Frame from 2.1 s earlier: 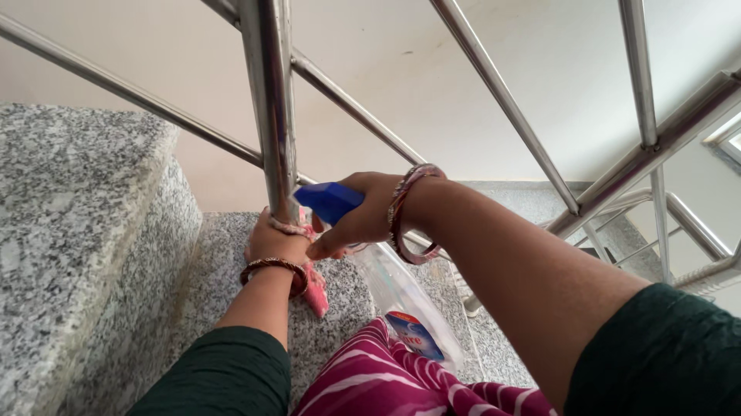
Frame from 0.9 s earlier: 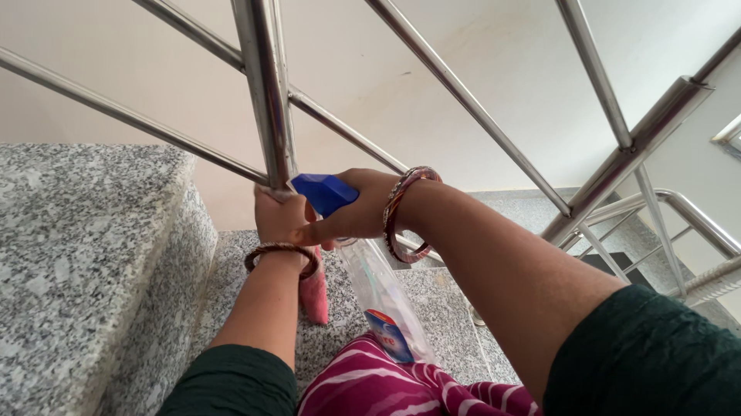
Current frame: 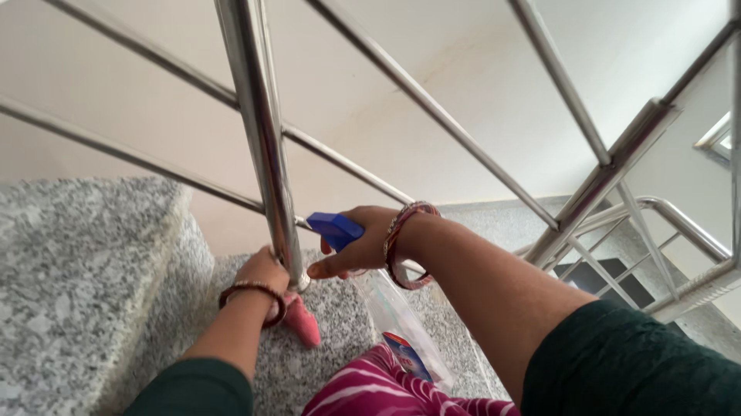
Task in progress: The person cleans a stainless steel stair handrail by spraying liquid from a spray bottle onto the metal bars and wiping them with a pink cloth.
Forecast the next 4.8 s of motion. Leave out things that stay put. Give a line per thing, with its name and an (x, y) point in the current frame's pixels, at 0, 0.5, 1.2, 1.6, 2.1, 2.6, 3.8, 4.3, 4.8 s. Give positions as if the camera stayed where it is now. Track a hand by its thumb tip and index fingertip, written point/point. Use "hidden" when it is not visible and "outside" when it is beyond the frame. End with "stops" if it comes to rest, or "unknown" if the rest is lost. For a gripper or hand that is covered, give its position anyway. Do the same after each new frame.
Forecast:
clear spray bottle with blue trigger head: (380, 298) (359, 273) (330, 260) (329, 256) (313, 248) (351, 275) (224, 256) (253, 258) (121, 291)
pink patterned cloth: (299, 314) (243, 193) (254, 165) (243, 195) (236, 230) (263, 248) (43, 197) (85, 244) outside
left hand: (282, 265)/(281, 254) (222, 157)/(200, 146) (261, 161)/(249, 164) (193, 136)/(202, 110) (214, 167)/(198, 169) (252, 230)/(255, 217) (141, 206)/(141, 190) (79, 203)/(106, 175) outside
right hand: (311, 280)/(331, 263) (286, 246)/(313, 223) (236, 211)/(277, 191) (233, 207)/(273, 185) (228, 195)/(265, 174) (271, 241)/(290, 205) (104, 172)/(130, 135) (134, 206)/(151, 182) outside/(35, 207)

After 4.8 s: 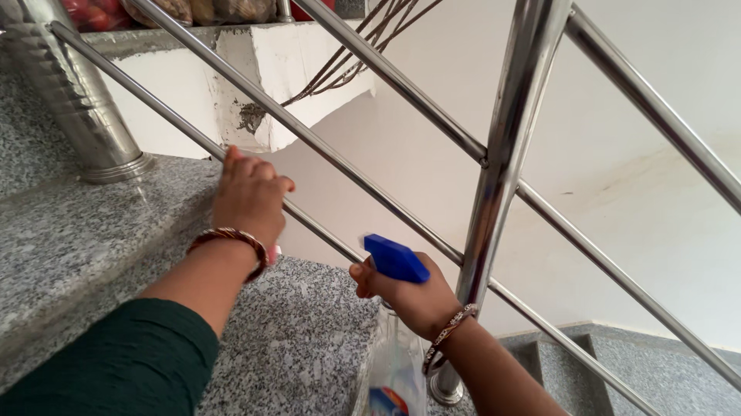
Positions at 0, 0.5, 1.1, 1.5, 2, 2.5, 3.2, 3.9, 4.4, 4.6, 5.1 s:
clear spray bottle with blue trigger head: (394, 347) (402, 369) (430, 377) (379, 349) (393, 280) (446, 231) (480, 240) (413, 170) (475, 191) (491, 211) (400, 189)
pink patterned cloth: (271, 252) (329, 298) (328, 288) (247, 146) (201, 94) (262, 89) (403, 179) (327, 143) (403, 202) (448, 233) (340, 120)
left hand: (273, 204)/(290, 185) (330, 252)/(346, 255) (383, 306)/(387, 307) (258, 204)/(277, 178) (175, 86)/(176, 75) (334, 117)/(327, 130) (398, 195)/(404, 196) (318, 136)/(324, 128) (446, 250)/(434, 223) (443, 240)/(450, 217) (319, 125)/(326, 101)
right hand: (353, 273)/(359, 283) (350, 296)/(366, 313) (377, 305)/(395, 312) (339, 297)/(354, 291) (364, 240)/(364, 234) (414, 177)/(413, 170) (434, 184)/(436, 179) (361, 117)/(379, 120) (430, 125)/(435, 125) (448, 152)/(450, 149) (367, 149)/(365, 143)

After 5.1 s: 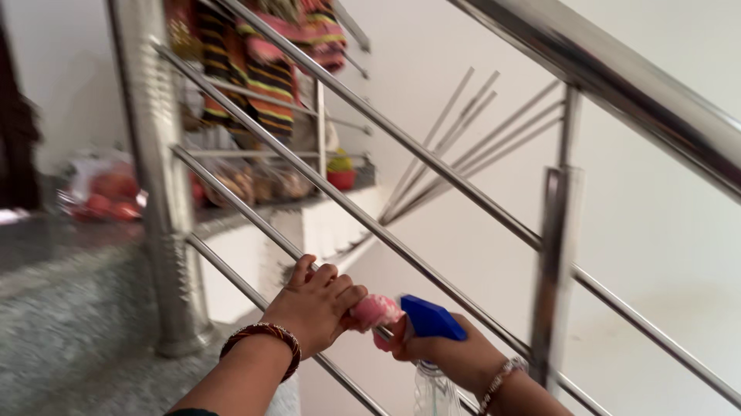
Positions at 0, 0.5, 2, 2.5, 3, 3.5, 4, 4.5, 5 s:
clear spray bottle with blue trigger head: (437, 391) (292, 305) (263, 341) (269, 344) (269, 350) (274, 348) (276, 355) (275, 355) (282, 359)
pink patterned cloth: (373, 314) (216, 217) (185, 265) (175, 316) (217, 335) (263, 357) (185, 308) (259, 362) (282, 345)
left hand: (355, 321)/(360, 296) (198, 218)/(196, 190) (188, 293)/(193, 276) (182, 306)/(202, 276) (217, 312)/(217, 303) (258, 353)/(259, 350) (184, 283)/(192, 269) (253, 357)/(250, 338) (272, 363)/(273, 353)
right hand: (403, 349)/(400, 342) (254, 290)/(262, 285) (237, 274)/(234, 273) (239, 281)/(235, 277) (244, 286)/(238, 280) (247, 288)/(241, 285) (244, 297)/(239, 294) (242, 299)/(238, 294) (240, 303)/(233, 297)

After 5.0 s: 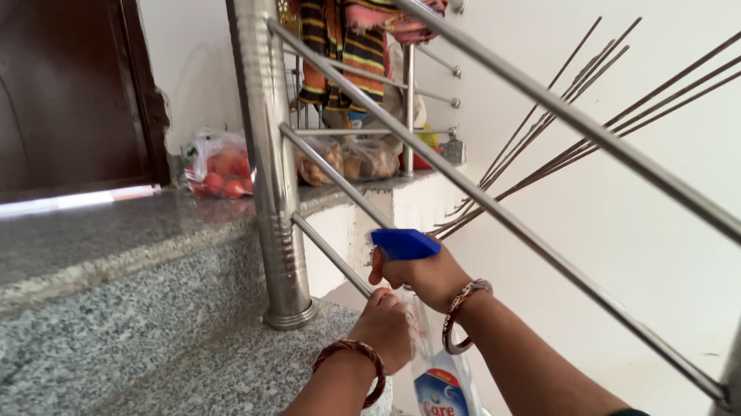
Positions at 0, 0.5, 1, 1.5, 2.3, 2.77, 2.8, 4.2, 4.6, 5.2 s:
clear spray bottle with blue trigger head: (431, 335) (509, 334) (657, 296) (621, 281) (435, 193) (427, 196) (428, 196) (640, 202) (725, 183) (706, 187)
pink patterned cloth: (408, 321) (396, 261) (520, 165) (517, 266) (361, 140) (331, 98) (334, 101) (479, 104) (487, 160) (634, 161)
left hand: (400, 337)/(398, 328) (385, 228)/(389, 227) (492, 105)/(486, 122) (542, 209)/(541, 194) (363, 85)/(351, 111) (316, 47)/(317, 47) (320, 52)/(321, 53) (456, 29)/(442, 46) (613, 102)/(603, 105) (633, 167)/(625, 156)
right hand: (388, 274)/(379, 267) (483, 259)/(469, 247) (614, 188)/(602, 192) (583, 184)/(570, 186) (418, 112)/(410, 108) (410, 127)/(402, 123) (412, 125)/(405, 121) (627, 87)/(607, 91) (671, 61)/(652, 70) (680, 59)/(662, 67)

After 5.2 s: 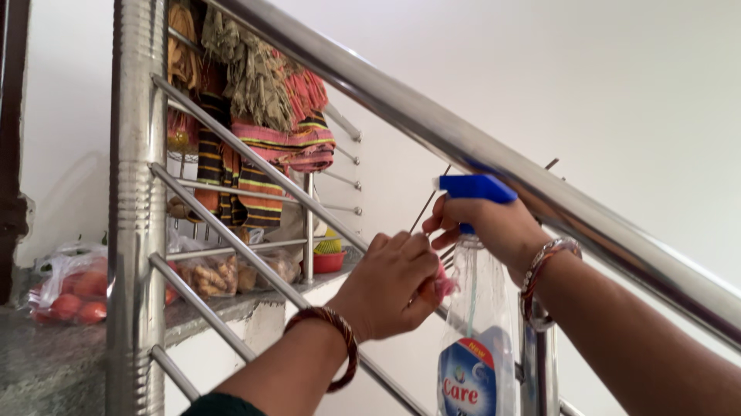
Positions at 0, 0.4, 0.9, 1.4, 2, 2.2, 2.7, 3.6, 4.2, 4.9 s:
clear spray bottle with blue trigger head: (477, 303) (476, 312) (397, 307) (274, 202) (279, 213) (310, 245) (406, 276) (379, 121) (338, 124) (595, 263)
pink patterned cloth: (435, 283) (419, 298) (256, 187) (181, 128) (168, 130) (230, 155) (345, 207) (217, 121) (187, 123) (362, 119)
left hand: (435, 288)/(429, 280) (419, 307)/(442, 274) (253, 197)/(274, 161) (188, 125)/(188, 100) (158, 144)/(146, 97) (215, 178)/(213, 146) (335, 214)/(337, 198) (168, 57)/(190, 62) (158, 40)/(170, 42) (360, 57)/(346, 68)
right hand: (443, 214)/(437, 218) (447, 223)/(438, 228) (366, 239)/(359, 241) (248, 115)/(250, 125) (241, 126)/(240, 139) (271, 168)/(269, 175) (363, 198)/(361, 202) outside outside (556, 116)/(560, 155)

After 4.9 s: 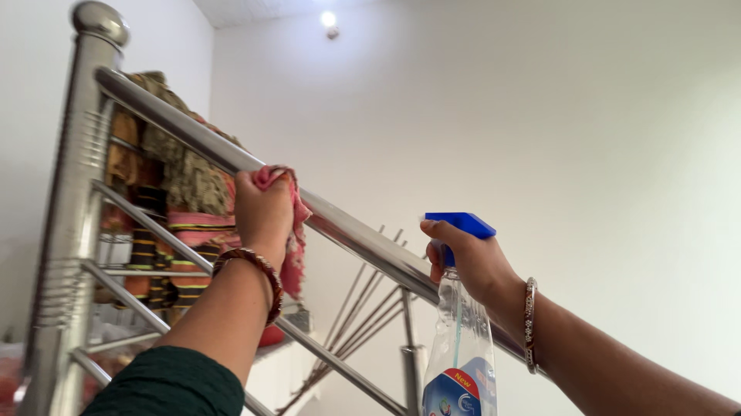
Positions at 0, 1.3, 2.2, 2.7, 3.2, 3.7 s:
clear spray bottle with blue trigger head: (461, 333) (455, 328) (502, 385) outside outside outside
pink patterned cloth: (289, 220) (308, 205) (378, 258) (410, 277) (437, 285) (369, 256)
left hand: (287, 174)/(276, 180) (314, 195)/(302, 176) (428, 247)/(412, 250) (490, 284)/(464, 312) (495, 296)/(469, 316) (435, 249)/(416, 279)
right hand: (425, 226)/(432, 252) (425, 244)/(420, 255) (461, 299)/(454, 302) (578, 316)/(570, 313) (570, 314)/(563, 316) (549, 314)/(545, 323)

